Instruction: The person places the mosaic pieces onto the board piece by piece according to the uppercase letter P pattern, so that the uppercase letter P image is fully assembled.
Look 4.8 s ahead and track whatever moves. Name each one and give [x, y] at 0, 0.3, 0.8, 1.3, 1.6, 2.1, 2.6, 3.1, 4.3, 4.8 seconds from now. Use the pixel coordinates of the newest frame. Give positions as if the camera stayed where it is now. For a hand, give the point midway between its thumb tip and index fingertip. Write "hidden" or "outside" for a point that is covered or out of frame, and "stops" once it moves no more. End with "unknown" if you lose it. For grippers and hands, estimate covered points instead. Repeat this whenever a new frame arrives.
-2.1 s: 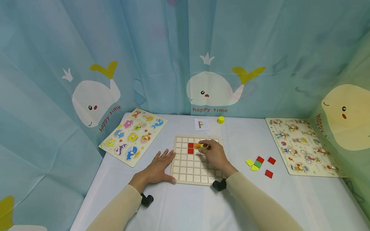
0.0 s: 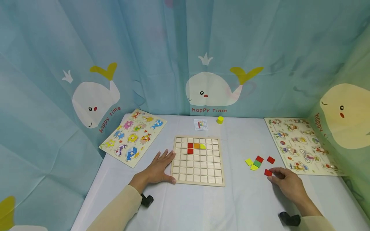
red square tile: [268, 173] [266, 172] [265, 167] [256, 160] [248, 156] [232, 149] [216, 147] [202, 148] [191, 156] [190, 157]
right hand: [278, 174] [277, 172] [275, 168] [265, 161] [257, 158] [241, 150] [225, 147] [211, 149] [199, 156] [198, 157]

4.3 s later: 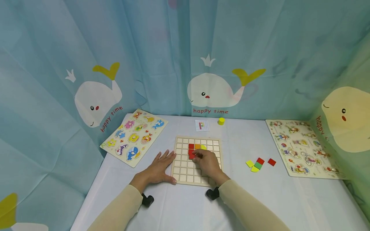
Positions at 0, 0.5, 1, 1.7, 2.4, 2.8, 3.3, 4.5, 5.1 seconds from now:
right hand: [200, 157] [199, 158] [199, 158] [199, 159] [199, 157] [200, 156] [204, 152] [239, 148] [266, 154]

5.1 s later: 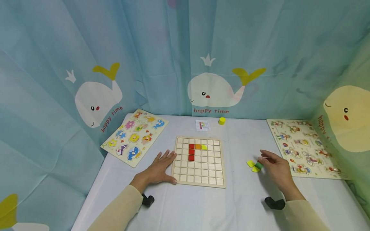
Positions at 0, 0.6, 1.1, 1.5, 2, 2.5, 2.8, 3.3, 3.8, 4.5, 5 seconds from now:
red square tile: [273, 162] [273, 162] [273, 162] [272, 162] [272, 161] [270, 158] [265, 153] [254, 147] [244, 146] [232, 146] [224, 146]
right hand: [267, 154] [285, 160] [282, 163] [282, 163] [283, 164] [279, 159] [273, 154] [263, 147] [253, 146] [241, 146] [233, 147]

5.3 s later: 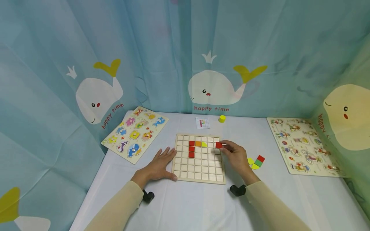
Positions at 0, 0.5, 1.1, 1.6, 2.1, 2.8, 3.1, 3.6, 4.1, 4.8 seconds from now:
red square tile: [219, 145] [207, 149] [194, 157] [192, 161] stops
right hand: [227, 145] [214, 149] [203, 157] [200, 161] [200, 162] [199, 162] [199, 162] [199, 161] [202, 155] [228, 149]

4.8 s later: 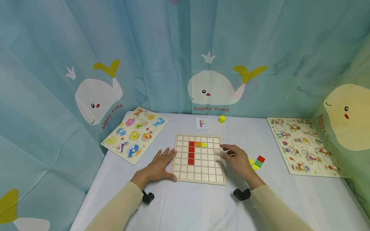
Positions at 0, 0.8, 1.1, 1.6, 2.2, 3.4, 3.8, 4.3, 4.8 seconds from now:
red square tile: [261, 159] [261, 159] [258, 157] [252, 154] [249, 154] [250, 150] [249, 147] [244, 144] [236, 144]
right hand: [228, 150] [273, 153] [269, 152] [261, 154] [259, 152] [259, 150] [258, 147] [254, 145] [246, 145]

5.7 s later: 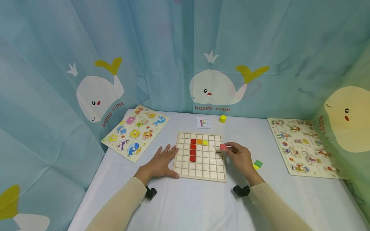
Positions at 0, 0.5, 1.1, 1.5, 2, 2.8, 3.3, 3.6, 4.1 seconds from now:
red square tile: [223, 147] [209, 151] [196, 160] [194, 163] stops
right hand: [232, 148] [218, 152] [204, 162] [203, 164] [202, 164] [202, 164] [203, 162] [207, 158] [231, 150]

